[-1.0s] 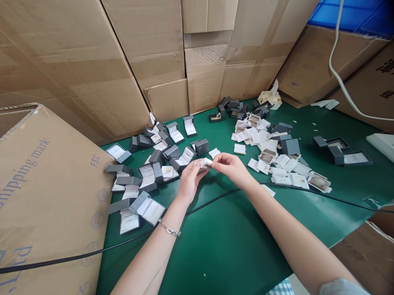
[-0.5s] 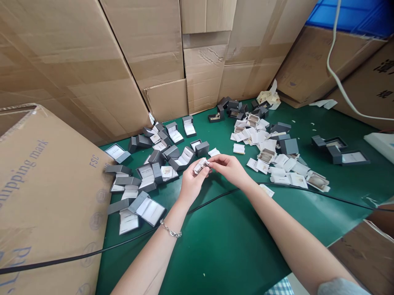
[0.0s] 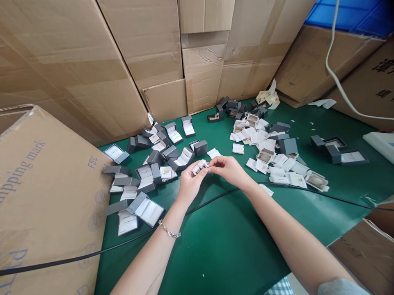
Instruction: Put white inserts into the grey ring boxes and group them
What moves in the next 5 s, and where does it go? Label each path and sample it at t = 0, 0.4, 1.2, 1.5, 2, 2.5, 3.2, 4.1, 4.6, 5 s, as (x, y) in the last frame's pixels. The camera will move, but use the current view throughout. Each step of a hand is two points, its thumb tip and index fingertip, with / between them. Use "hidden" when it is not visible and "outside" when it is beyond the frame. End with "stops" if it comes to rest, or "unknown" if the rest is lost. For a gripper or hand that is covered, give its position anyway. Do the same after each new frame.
white ring insert: (199, 167) (198, 168) (207, 172) (205, 169) (209, 167) (202, 170) (204, 159) (214, 157) (208, 164) (209, 165)
grey ring box: (199, 147) (199, 147) (199, 147) (199, 147) (199, 147) (199, 147) (199, 147) (205, 158) stops
left hand: (208, 168)/(206, 162) (205, 165)/(204, 161) (209, 171)/(207, 166) (207, 170)/(201, 164) (204, 167)/(203, 158) (195, 162)/(206, 165) (199, 165)/(202, 165) (209, 177)/(212, 169) (205, 174)/(207, 175) (204, 174)/(205, 173)
right hand: (206, 169)/(209, 169) (207, 167)/(208, 170) (209, 168)/(209, 174) (211, 165)/(205, 172) (209, 174)/(203, 168) (204, 175)/(198, 163) (206, 166)/(201, 156) (215, 167)/(212, 157) (213, 168)/(204, 158) (214, 169)/(203, 158)

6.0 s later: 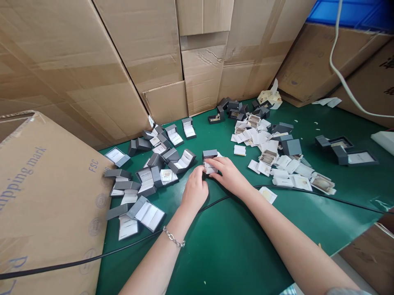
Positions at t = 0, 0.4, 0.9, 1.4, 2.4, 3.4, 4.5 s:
left hand: (201, 181)/(208, 171) (200, 182)/(209, 170) (205, 186)/(213, 169) (212, 187)/(214, 169) (212, 185)/(216, 171) (210, 184)/(215, 174) (209, 183)/(211, 167)
right hand: (212, 172)/(204, 161) (213, 171)/(207, 159) (218, 170)/(210, 160) (219, 171)/(210, 160) (217, 169)/(211, 162) (217, 171)/(211, 165) (222, 177)/(211, 165)

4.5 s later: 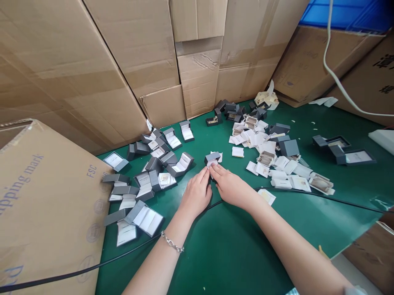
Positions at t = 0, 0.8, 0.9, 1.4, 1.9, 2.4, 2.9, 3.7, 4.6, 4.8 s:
white ring insert: (213, 166) (207, 164) (204, 160) (199, 145) stops
grey ring box: (213, 161) (206, 157) (204, 155) (200, 141) stops
grey ring box: (214, 120) (214, 120) (214, 120) (210, 120) (219, 136) (203, 167) (200, 167) (207, 165) stops
white ring insert: (220, 157) (220, 157) (220, 157) (220, 157) (220, 157) (220, 157) (206, 155) (208, 172) hidden hidden
left hand: (208, 185)/(210, 170) (205, 182)/(209, 167) (205, 182)/(205, 164) (205, 182)/(205, 166) (205, 180)/(204, 164) (207, 179)/(205, 180) (204, 176)/(204, 176) (210, 181)/(209, 182) stops
right hand: (220, 179)/(209, 168) (222, 182)/(208, 173) (216, 178)/(204, 167) (218, 124)/(213, 119) (223, 126)/(219, 131) (215, 143)/(214, 145) (214, 160)/(212, 160) (212, 172)/(208, 175) (216, 178)/(208, 179) (216, 180)/(211, 181)

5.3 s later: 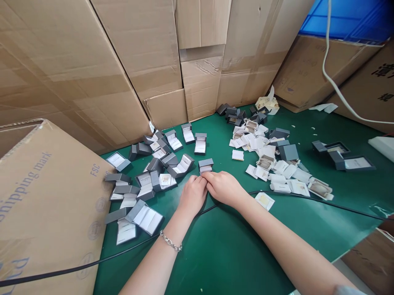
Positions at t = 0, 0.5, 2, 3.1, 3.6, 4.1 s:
right hand: (210, 180)/(205, 180) (211, 181)/(207, 180) (230, 154)/(234, 149) (217, 165)/(212, 155) (214, 165)/(213, 166) (213, 167)/(208, 169)

